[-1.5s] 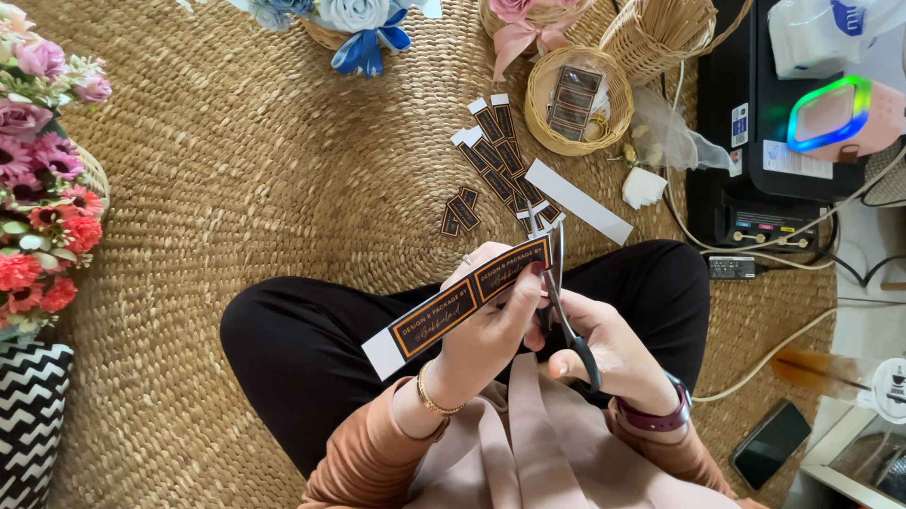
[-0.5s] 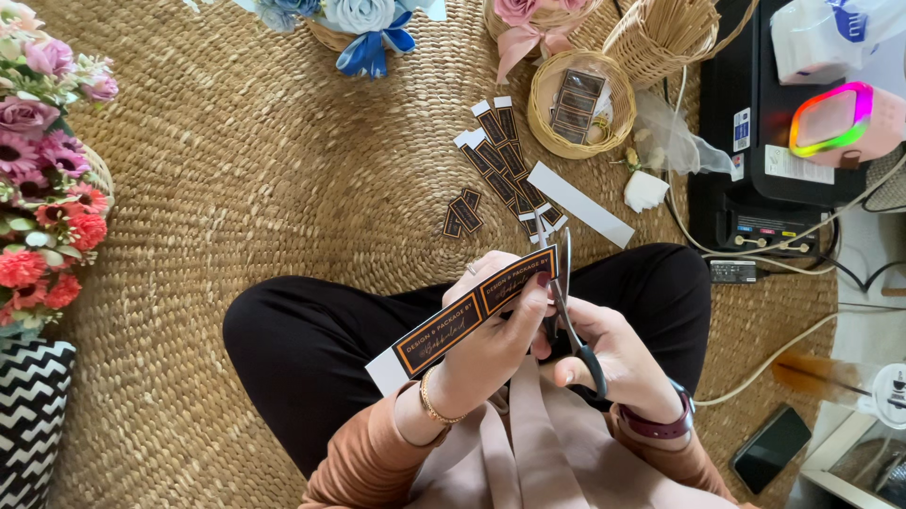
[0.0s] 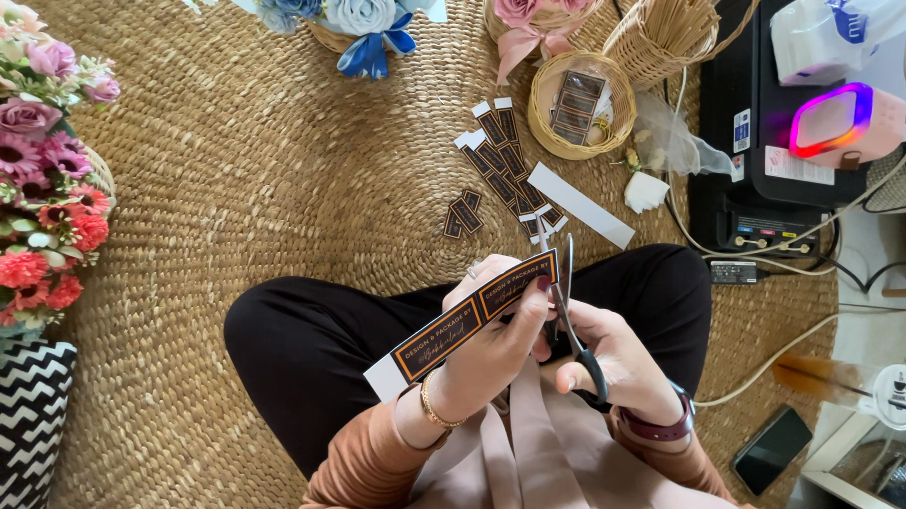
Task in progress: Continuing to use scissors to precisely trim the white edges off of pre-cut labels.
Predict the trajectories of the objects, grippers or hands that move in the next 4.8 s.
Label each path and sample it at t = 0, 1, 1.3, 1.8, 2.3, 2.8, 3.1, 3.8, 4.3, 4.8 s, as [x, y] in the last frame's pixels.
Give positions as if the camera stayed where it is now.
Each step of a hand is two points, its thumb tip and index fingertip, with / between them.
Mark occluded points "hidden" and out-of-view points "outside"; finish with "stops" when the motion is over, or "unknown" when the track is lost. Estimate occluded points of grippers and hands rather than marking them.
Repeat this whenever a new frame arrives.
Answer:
left hand: [544, 272]/[549, 307] [541, 285]/[544, 315] [539, 286]/[544, 313] stops
right hand: [556, 391]/[532, 335] [569, 393]/[530, 335] [570, 393]/[527, 329] [573, 393]/[528, 327] [574, 394]/[530, 326] [568, 398]/[530, 326] [572, 400]/[531, 327] [572, 402]/[529, 332] [564, 399]/[528, 332] [557, 398]/[530, 332]

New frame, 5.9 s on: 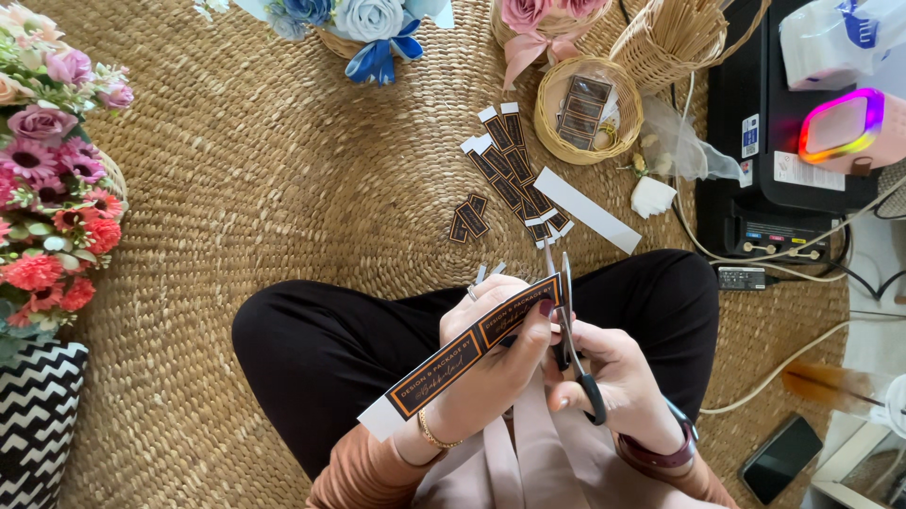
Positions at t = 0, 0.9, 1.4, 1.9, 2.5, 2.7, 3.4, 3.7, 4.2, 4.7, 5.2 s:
black and orange label strip with white end: [471, 344] [472, 343] [473, 344] [472, 339] [490, 326] [506, 312] [515, 295] [494, 257] [487, 228] [508, 226] [502, 217]
black-handled scissors: [569, 339] [569, 339] [569, 340] [571, 340] [580, 339] [585, 337] [654, 278] [618, 296] [562, 354] stops
left hand: [542, 302]/[548, 314] [542, 303]/[547, 313] [543, 304]/[544, 314] [544, 301]/[551, 318] [559, 298]/[564, 312] [569, 297]/[574, 314] [575, 317]/[574, 333] [549, 298]/[556, 306] [540, 306]/[533, 306] [539, 306]/[535, 304] [542, 306]/[540, 313]
right hand: [558, 406]/[537, 351] [553, 405]/[537, 349] [551, 404]/[540, 358] [548, 402]/[548, 362] [557, 395]/[559, 361] [558, 378]/[569, 372] [586, 311]/[606, 273] [558, 342]/[570, 296] [547, 409]/[528, 347] [556, 416]/[541, 362] [561, 414]/[537, 357]

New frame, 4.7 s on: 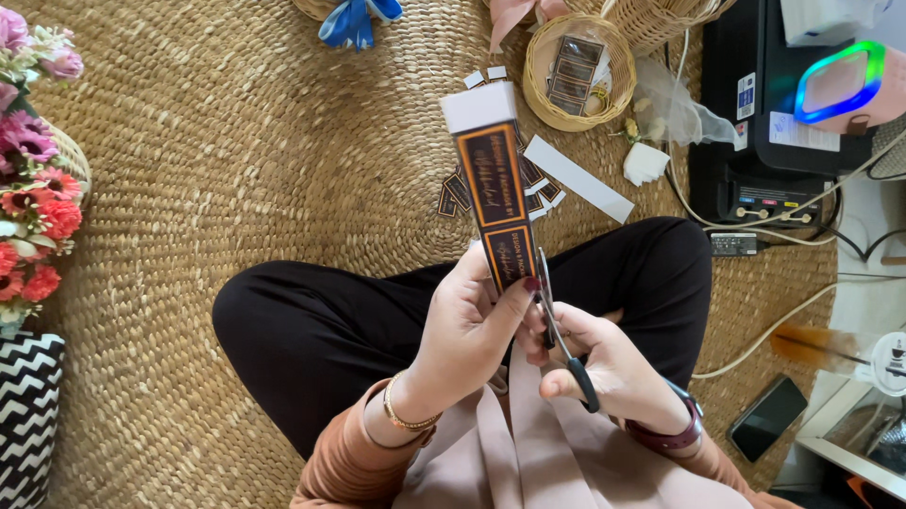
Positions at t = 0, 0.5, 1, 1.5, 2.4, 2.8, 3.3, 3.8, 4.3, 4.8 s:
black and orange label strip with white end: [497, 195] [491, 186] [483, 188] [478, 191] stops
left hand: [532, 279]/[527, 277] [535, 279]/[533, 286] [535, 283]/[532, 289] [533, 283]/[533, 287] [534, 283]/[532, 292] [533, 284]/[531, 291] [532, 282]/[533, 292] [532, 284]/[531, 291] [531, 286]/[529, 294] [533, 286]/[526, 298]
right hand: [551, 391]/[534, 337] [556, 389]/[530, 332] [553, 395]/[539, 347] stops

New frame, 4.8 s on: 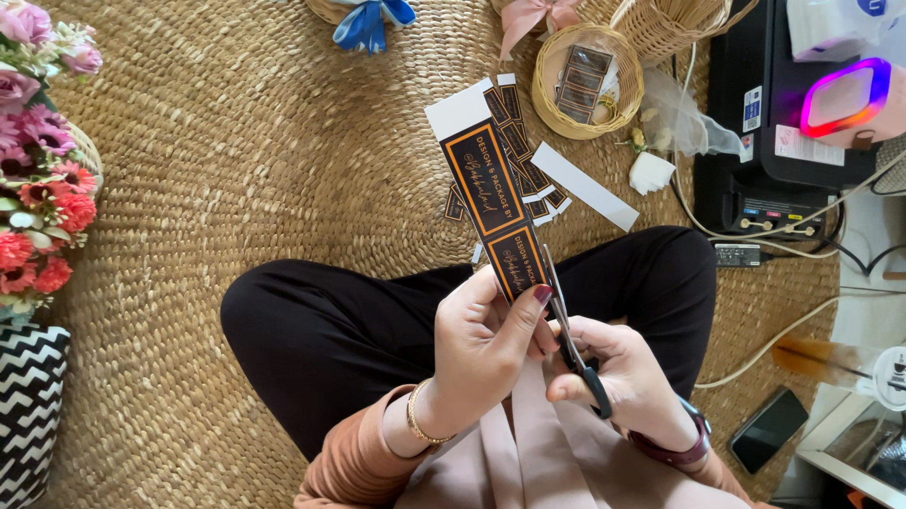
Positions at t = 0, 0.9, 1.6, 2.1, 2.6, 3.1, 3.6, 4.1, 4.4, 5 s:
black and orange label strip with white end: [490, 198] [493, 202] [480, 199] [463, 169] [535, 193] [490, 171] [483, 181] [480, 199] [448, 191] [420, 207]
black-handled scissors: [565, 332] [567, 334] [543, 243] [533, 247] [533, 247] [533, 247] [533, 247] [533, 247] [526, 238] [532, 244]
left hand: [545, 289]/[538, 301] [547, 294]/[541, 306] [534, 281]/[534, 287] [505, 249]/[508, 243] [523, 255]/[524, 261] [494, 228]/[485, 237] [494, 228]/[485, 227] [501, 232]/[492, 231] [499, 234]/[497, 228] [466, 231]/[483, 217]
right hand: [548, 395]/[546, 355] [547, 398]/[543, 352] [529, 273]/[551, 245] [655, 263]/[669, 251] [733, 401]/[775, 425] [747, 414]/[773, 436] [725, 330]/[753, 319] [525, 278]/[533, 257] [521, 268]/[534, 241] [521, 281]/[544, 238]

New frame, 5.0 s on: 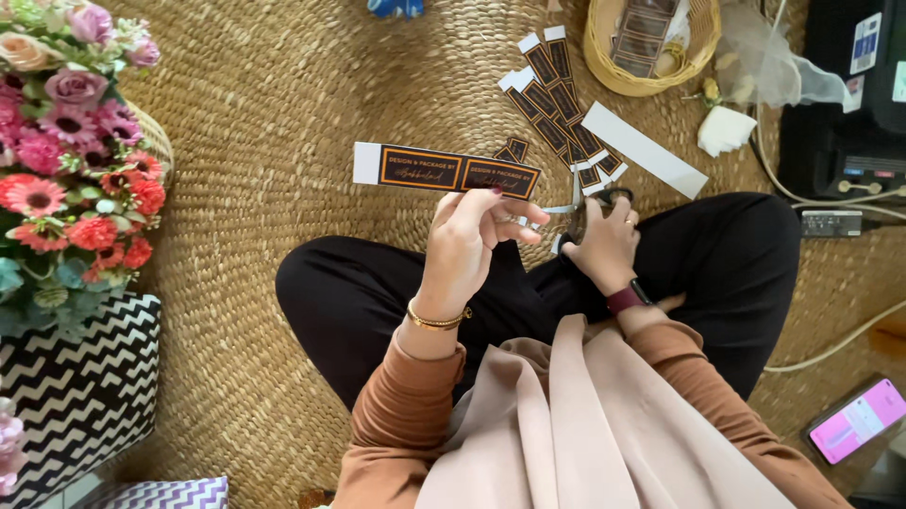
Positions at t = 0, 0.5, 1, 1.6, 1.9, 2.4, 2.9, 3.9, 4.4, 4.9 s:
black and orange label strip with white end: [449, 171] [454, 172] [462, 166] [551, 204] [575, 249] [582, 241] [613, 221] [568, 194] [585, 222] [584, 229]
black-handled scissors: [578, 208] [572, 217] [577, 209] [680, 169] [715, 165] [718, 188] [796, 178] [588, 298] [589, 289] [592, 291]
left hand: [499, 195]/[517, 179] [498, 194]/[523, 179] [504, 197]/[518, 193] [530, 263]/[556, 261] [538, 269]/[542, 269] [543, 226]/[550, 220] [501, 198]/[544, 171] [535, 216]/[542, 224] [554, 245]/[557, 238] [558, 247]/[565, 241]
right hand: [566, 248]/[592, 201] [569, 247]/[593, 222] [579, 242]/[592, 215] [620, 220]/[634, 174] [625, 195]/[671, 153] [635, 239]/[658, 200] [668, 222]/[708, 186] [570, 356]/[561, 299] [578, 372]/[561, 306] [580, 377]/[559, 309]

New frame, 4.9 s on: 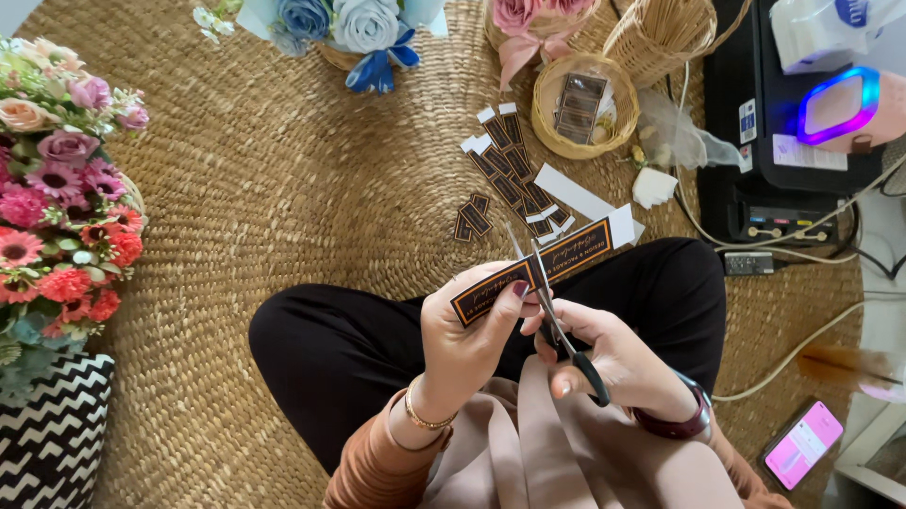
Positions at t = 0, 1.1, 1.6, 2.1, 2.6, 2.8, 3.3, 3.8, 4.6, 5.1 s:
black and orange label strip with white end: [542, 266] [541, 267] [539, 270] [538, 272] [538, 274] [539, 274] [537, 275] [535, 275] [531, 271] [477, 192]
black-handled scissors: [553, 320] [553, 323] [553, 326] [553, 328] [554, 329] [554, 329] [553, 329] [553, 329] [553, 324] [495, 235]
left hand: [522, 282]/[527, 277] [517, 283]/[523, 289] [517, 289]/[522, 286] [516, 293]/[522, 286] [515, 295]/[521, 286] [516, 295]/[520, 286] [515, 295]/[520, 287] [518, 296]/[524, 290] [519, 291]/[529, 290] [474, 199]/[471, 198]
right hand: [549, 401]/[527, 343] [552, 397]/[528, 344] [556, 395]/[529, 345] [553, 396]/[532, 348] [553, 397]/[533, 350] [553, 397]/[534, 351] [548, 397]/[535, 351] [543, 395]/[536, 355] [534, 388]/[536, 352] [476, 256]/[494, 265]

